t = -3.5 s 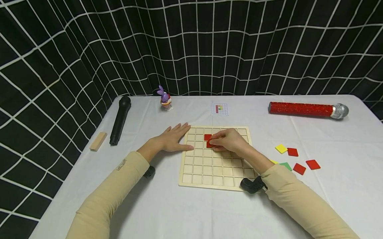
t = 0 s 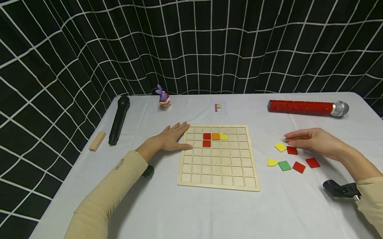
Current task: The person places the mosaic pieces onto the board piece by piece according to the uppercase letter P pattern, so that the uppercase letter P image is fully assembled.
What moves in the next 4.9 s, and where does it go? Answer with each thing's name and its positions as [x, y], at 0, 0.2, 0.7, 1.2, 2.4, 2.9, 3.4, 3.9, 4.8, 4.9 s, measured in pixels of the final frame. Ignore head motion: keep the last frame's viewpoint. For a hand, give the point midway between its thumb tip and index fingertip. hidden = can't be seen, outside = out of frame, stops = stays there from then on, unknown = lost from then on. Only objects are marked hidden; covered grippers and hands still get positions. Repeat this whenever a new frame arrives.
red square mosaic tile: [292, 151] [292, 151] [293, 150] [294, 148] [273, 138] [256, 141] [243, 142] [233, 144] [215, 150] [213, 150]
right hand: [285, 137] [285, 140] [287, 145] [288, 146] [272, 134] [258, 137] [248, 139] [238, 140] [222, 145] [221, 146]

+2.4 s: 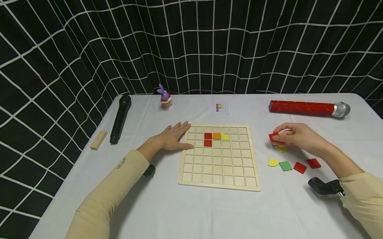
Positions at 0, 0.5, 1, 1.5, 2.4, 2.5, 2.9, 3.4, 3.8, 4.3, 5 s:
red square mosaic tile: [274, 138] [258, 141] [245, 142] [234, 144] [216, 150] [215, 150] [212, 150] [210, 151] stops
right hand: [273, 134] [259, 137] [249, 139] [239, 140] [223, 145] [222, 146] [219, 146] stops

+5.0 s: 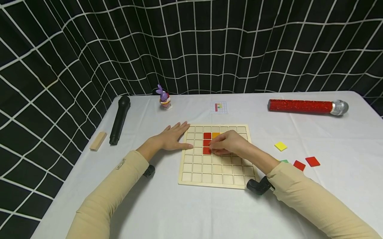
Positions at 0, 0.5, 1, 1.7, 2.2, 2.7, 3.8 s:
right hand: [217, 143] [227, 136] [248, 132] [270, 135] [282, 137] [292, 142] [305, 156]

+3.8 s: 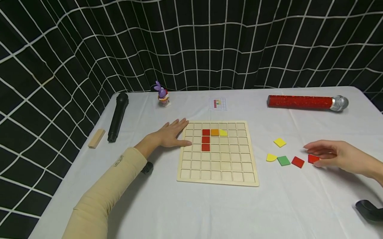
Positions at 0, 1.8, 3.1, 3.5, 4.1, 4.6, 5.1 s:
red square mosaic tile: [314, 159] [316, 159] [277, 145] [265, 146] [251, 148] [243, 148] [236, 151]
right hand: [304, 152] [308, 156] [277, 140] [267, 141] [254, 142] [248, 143] [242, 145]

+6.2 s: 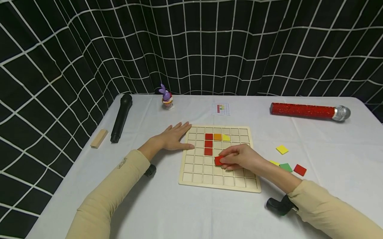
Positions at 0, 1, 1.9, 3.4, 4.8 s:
red square mosaic tile: [219, 161] [212, 160] [208, 159] stops
right hand: [226, 155] [219, 154] [219, 153] [249, 148] [281, 146]

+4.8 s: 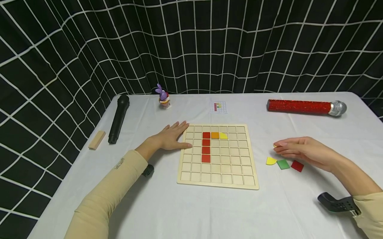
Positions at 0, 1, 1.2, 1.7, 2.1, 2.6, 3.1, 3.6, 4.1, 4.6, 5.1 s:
red square mosaic tile: [297, 166] [297, 166] [298, 170] [300, 171] [298, 169] [300, 168] [302, 168] [301, 164] [296, 155] [289, 153] [279, 151]
right hand: [278, 143] [288, 153] [290, 158] [292, 164] [293, 163] [293, 163] [293, 163] [294, 161] [294, 150] [289, 147] [280, 145]

